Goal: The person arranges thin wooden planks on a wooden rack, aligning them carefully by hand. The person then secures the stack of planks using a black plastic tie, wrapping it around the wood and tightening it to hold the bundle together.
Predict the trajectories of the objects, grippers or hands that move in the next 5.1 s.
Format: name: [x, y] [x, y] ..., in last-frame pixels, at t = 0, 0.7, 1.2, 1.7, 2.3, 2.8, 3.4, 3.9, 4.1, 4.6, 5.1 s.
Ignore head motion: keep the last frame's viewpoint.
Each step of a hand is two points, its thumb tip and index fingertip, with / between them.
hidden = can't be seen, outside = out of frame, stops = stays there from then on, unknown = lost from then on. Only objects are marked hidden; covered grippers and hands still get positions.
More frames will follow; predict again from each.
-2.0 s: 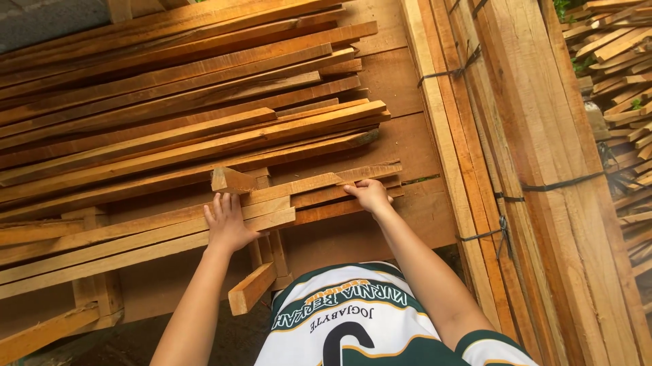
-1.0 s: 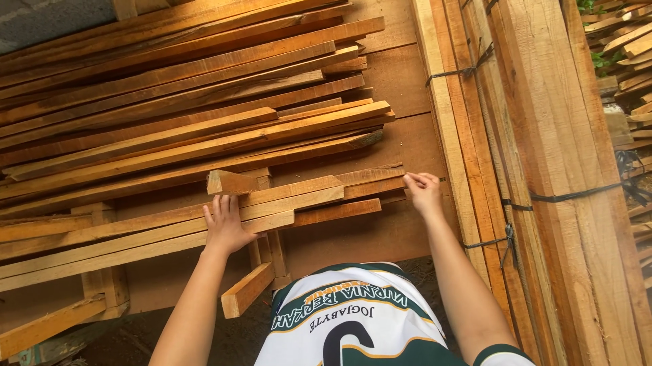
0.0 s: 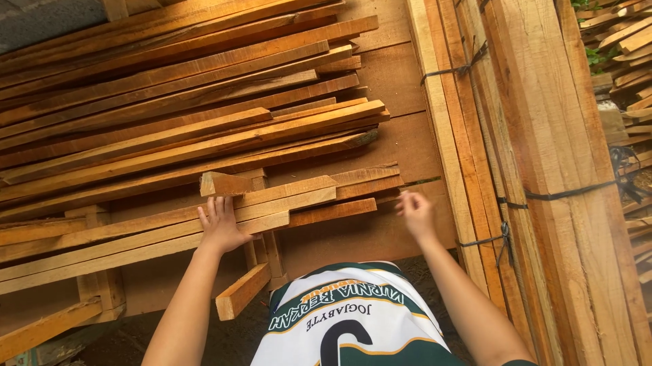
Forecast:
orange-brown plank with pointed end: [94, 236] [94, 236] [94, 236] [94, 236] [94, 236] [91, 237] [87, 235] [120, 229] [148, 220] [158, 218] [156, 215]
long pale wooden plank: [39, 281] [54, 284] [65, 273] stops
reddish-brown wooden plank: [332, 211] [358, 203] [362, 205] [365, 205] [353, 201] stops
right hand: [407, 193]/[401, 199] [396, 194]/[396, 197] [403, 158]/[397, 169] [411, 148]/[392, 157] [345, 175]/[348, 167] [309, 190]/[316, 177] [307, 189]/[314, 179] [345, 181]/[350, 171] [378, 176]/[381, 167] [401, 143]/[389, 155] [404, 162]/[407, 162]

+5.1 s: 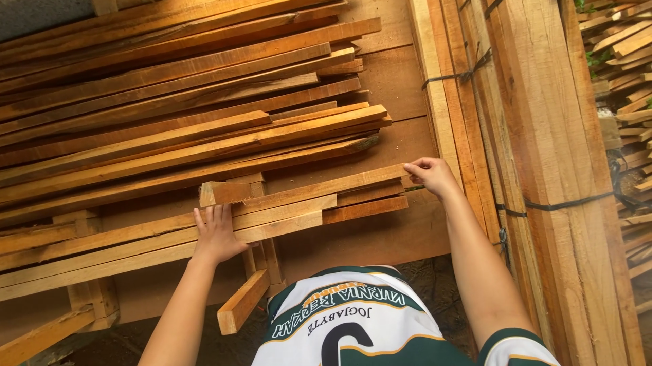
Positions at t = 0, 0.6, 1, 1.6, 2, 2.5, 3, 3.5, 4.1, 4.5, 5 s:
long pale wooden plank: [69, 264] [69, 264] [69, 264] [64, 268] [70, 269] [120, 257] [122, 251] stops
long pale wooden plank: [62, 281] [62, 281] [62, 281] [62, 281] [62, 281] [62, 281] [62, 281] [62, 281] [87, 278] [129, 264] [138, 265]
right hand: [406, 168]/[408, 167] [401, 163]/[400, 161] [402, 169]/[394, 161] [336, 200]/[342, 197] [332, 198]/[340, 199] [399, 177]/[404, 179] [427, 151]/[412, 157] [355, 190]/[356, 181] [331, 220]/[329, 205] [373, 208]/[374, 194] [416, 183]/[417, 168]

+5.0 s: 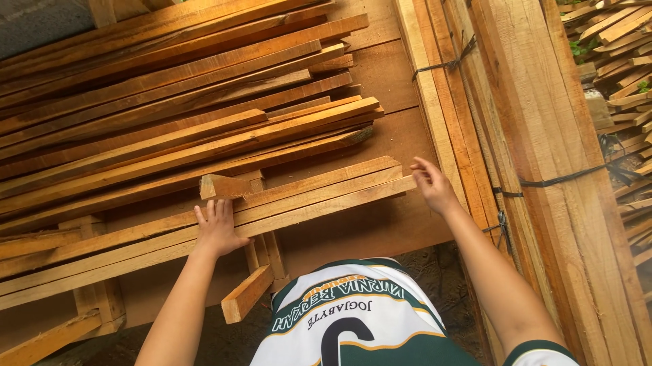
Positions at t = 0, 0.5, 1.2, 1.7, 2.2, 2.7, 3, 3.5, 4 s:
long pale wooden plank: [138, 262] [132, 263] [132, 263] [115, 263] [119, 267] [124, 261] [126, 264] [132, 262] [115, 275]
left hand: [245, 241]/[227, 197] [239, 242]/[229, 198] [237, 243]/[230, 197] [231, 239]/[223, 192] [241, 239]/[231, 194] [239, 237]/[230, 192] [243, 239]/[230, 193] [244, 238]/[235, 193] [240, 252]/[223, 200]
right hand: [411, 174]/[412, 159] [407, 150]/[392, 152] [410, 150]/[394, 155] [399, 169]/[400, 165] [396, 167]/[402, 175] [396, 177]/[402, 181] [398, 167]/[410, 171] [400, 168]/[402, 170] [275, 192]/[269, 187]

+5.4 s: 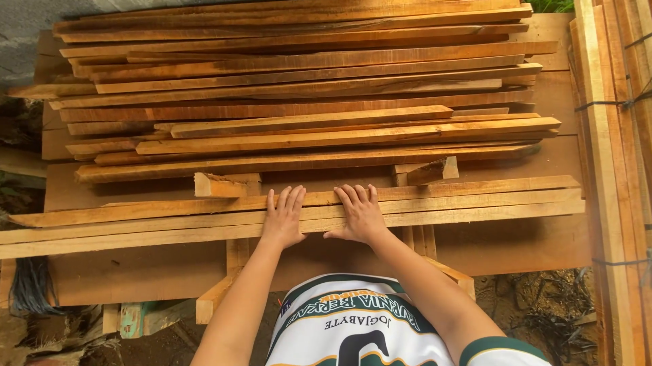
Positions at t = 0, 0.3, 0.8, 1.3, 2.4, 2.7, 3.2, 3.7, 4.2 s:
left hand: [303, 235]/[302, 190] [304, 232]/[303, 190] [302, 233]/[302, 190] [305, 231]/[304, 188] [305, 234]/[303, 189] [302, 233]/[301, 189] [293, 229]/[304, 195] [312, 225]/[299, 200] [145, 239]/[161, 248]
right hand: [328, 237]/[337, 189] [311, 187]/[336, 198] [305, 196]/[329, 195] [307, 199]/[329, 194] [316, 240]/[325, 191] [328, 235]/[326, 187] [336, 234]/[323, 187] [313, 227]/[300, 193] [180, 220]/[193, 192]

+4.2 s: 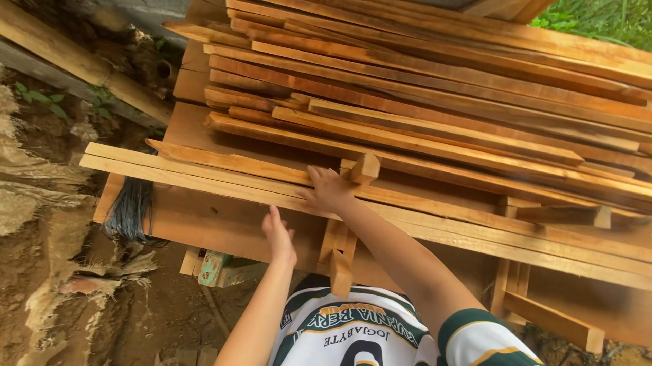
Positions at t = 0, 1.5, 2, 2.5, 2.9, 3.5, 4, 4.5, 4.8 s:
orange-brown plank with pointed end: [392, 198] [380, 208] [381, 208] [380, 208] [382, 208] [377, 204] [381, 206] [385, 202] [384, 201]
long pale wooden plank: [362, 206] [354, 216] [352, 215] [354, 217] [355, 217] [352, 214] [354, 215] stops
long pale wooden plank: [358, 218] [352, 229] [350, 228] [351, 230] [352, 230] [349, 226] [350, 227] stops
left hand: [272, 203]/[267, 214] [257, 188]/[274, 194] [277, 184]/[281, 197] [282, 187]/[283, 199] [279, 182]/[286, 195] [278, 186]/[286, 194] [287, 185]/[293, 198] [281, 176]/[289, 192] [284, 188]/[293, 201]
right hand: [298, 194]/[310, 169] [269, 158]/[300, 174] [274, 160]/[302, 178] [279, 181]/[303, 182] [276, 178]/[301, 181] [278, 182]/[299, 171] [283, 185]/[308, 183] [287, 187]/[306, 176] [286, 186]/[303, 175]

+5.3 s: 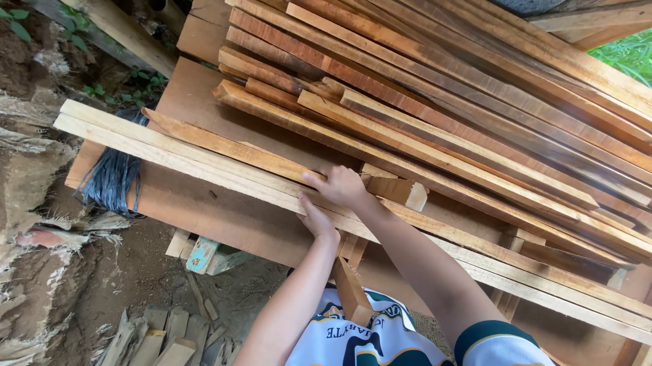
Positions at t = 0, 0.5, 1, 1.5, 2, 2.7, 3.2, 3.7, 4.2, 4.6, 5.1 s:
orange-brown plank with pointed end: [392, 209] [391, 213] [391, 215] [408, 212] [408, 212] [407, 212] [403, 217] [410, 216] [401, 218] [399, 217] [405, 213]
long pale wooden plank: [364, 215] [363, 219] [363, 220] [382, 220] [382, 220] [385, 220] [382, 226] [391, 227] [381, 226] [380, 225] [384, 222]
long pale wooden plank: [359, 227] [358, 230] [358, 231] [377, 231] [377, 231] [380, 233] [377, 238] [387, 239] [377, 238] stops
left hand: [302, 190]/[303, 199] [306, 191]/[305, 201] [307, 185]/[302, 197] [338, 232]/[332, 227] [487, 311]/[472, 287] [410, 215]/[399, 224] [416, 219]/[398, 225] [479, 287]/[485, 237] [448, 269]/[478, 232] stops
right hand: [305, 179]/[317, 179] [296, 186]/[320, 177] [299, 187]/[319, 177] [424, 262]/[423, 261] [481, 273]/[463, 279] [513, 264]/[476, 257] [510, 265]/[479, 256] [544, 281]/[498, 265] [536, 280]/[496, 265] [529, 278]/[494, 264] [550, 290]/[505, 284]

